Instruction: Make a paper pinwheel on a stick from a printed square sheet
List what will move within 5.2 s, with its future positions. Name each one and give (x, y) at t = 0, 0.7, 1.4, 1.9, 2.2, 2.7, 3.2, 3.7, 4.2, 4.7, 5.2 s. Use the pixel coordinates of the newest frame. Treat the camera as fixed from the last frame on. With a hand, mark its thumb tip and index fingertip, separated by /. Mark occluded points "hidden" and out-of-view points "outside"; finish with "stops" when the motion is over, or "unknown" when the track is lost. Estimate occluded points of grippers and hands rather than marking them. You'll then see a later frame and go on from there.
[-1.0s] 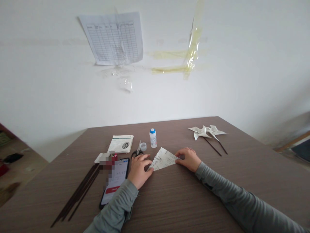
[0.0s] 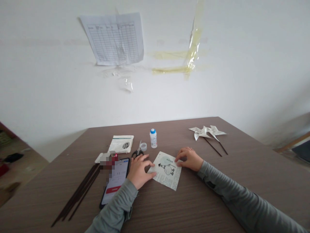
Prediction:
printed square paper sheet: (167, 170) (165, 168) (164, 167) (164, 166) (163, 164) (165, 165) stops
black-handled scissors: (138, 151) (138, 151) (138, 151) (138, 151) (138, 151) (138, 151) (139, 153) (138, 149) (150, 153) (155, 158) (156, 158)
left hand: (152, 174)/(154, 168) (152, 170)/(155, 162) (153, 169)/(155, 161) (152, 168)/(153, 160) (145, 161)/(146, 156) (131, 160)/(136, 158) (132, 158)/(136, 160) (134, 155)/(137, 157) (146, 160)/(150, 163) (150, 166)/(155, 168) (151, 167)/(155, 167)

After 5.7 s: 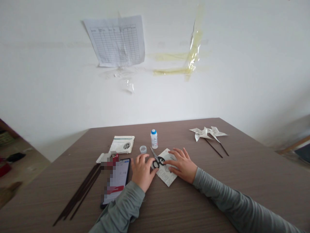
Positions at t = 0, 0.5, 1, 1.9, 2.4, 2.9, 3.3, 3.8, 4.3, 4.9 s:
printed square paper sheet: (167, 167) (167, 167) (167, 167) (168, 166) (167, 163) (166, 162) (166, 162) (167, 156) (168, 151) (166, 151)
black-handled scissors: (158, 160) (167, 162) (171, 161) (178, 158) (179, 152) (179, 153) (178, 153) (179, 151) (183, 145) (183, 145)
left hand: (152, 168)/(154, 162) (152, 168)/(152, 165) (152, 168)/(153, 163) (146, 166)/(150, 167) (144, 163)/(149, 166) (144, 161)/(149, 163) (144, 160)/(149, 162) (146, 160)/(148, 158) (166, 162)/(161, 161) (167, 163)/(162, 161)
right hand: (168, 168)/(161, 163) (173, 159)/(172, 161) (177, 161)/(170, 160) (182, 158)/(175, 156) (184, 155)/(175, 148) (181, 157)/(173, 151) (182, 157)/(173, 152) (182, 155)/(174, 150) (182, 150)/(178, 145) (181, 150)/(179, 141)

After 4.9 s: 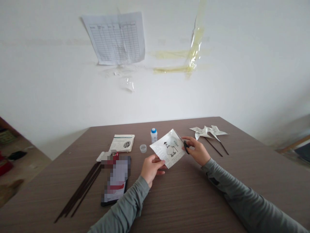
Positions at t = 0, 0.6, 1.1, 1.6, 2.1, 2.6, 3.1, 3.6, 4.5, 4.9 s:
printed square paper sheet: (169, 148) (158, 143) (153, 140) stops
black-handled scissors: (184, 144) (185, 151) (178, 165) (171, 172) stops
left hand: (168, 161)/(164, 159) (162, 156)/(155, 158) (158, 152)/(150, 154) (159, 153)/(152, 153) stops
right hand: (182, 148)/(180, 140) (179, 150)/(180, 147) (170, 165)/(169, 165) (163, 176)/(165, 178) (163, 178)/(164, 180) (163, 178)/(165, 181) (162, 179)/(165, 180) stops

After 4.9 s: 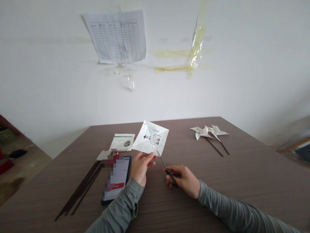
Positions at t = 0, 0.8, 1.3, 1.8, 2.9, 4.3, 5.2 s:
right hand: (160, 178)/(163, 177) (159, 177)/(163, 176) (159, 175)/(162, 175) (158, 175)/(163, 174) (160, 175)/(162, 174) (159, 176)/(160, 174) (159, 174)/(160, 171)

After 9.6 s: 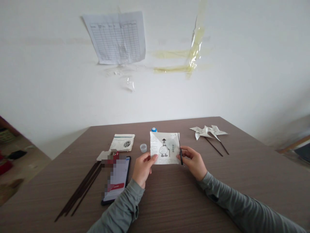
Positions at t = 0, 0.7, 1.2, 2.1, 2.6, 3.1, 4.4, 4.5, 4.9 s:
printed square paper sheet: (165, 148) (164, 145) (163, 146) (157, 143) (150, 140) stops
black-handled scissors: (181, 153) (181, 153) (179, 155) (176, 158) (172, 166) (169, 171) stops
left hand: (161, 154)/(157, 157) (163, 156)/(159, 156) (165, 157)/(161, 156) (159, 154)/(154, 153) (153, 150)/(148, 150) (155, 149)/(148, 149) stops
right hand: (175, 156)/(177, 149) (174, 155)/(177, 149) (172, 156)/(175, 150) (170, 160)/(170, 154) (166, 167)/(165, 167) (164, 175)/(162, 175) stops

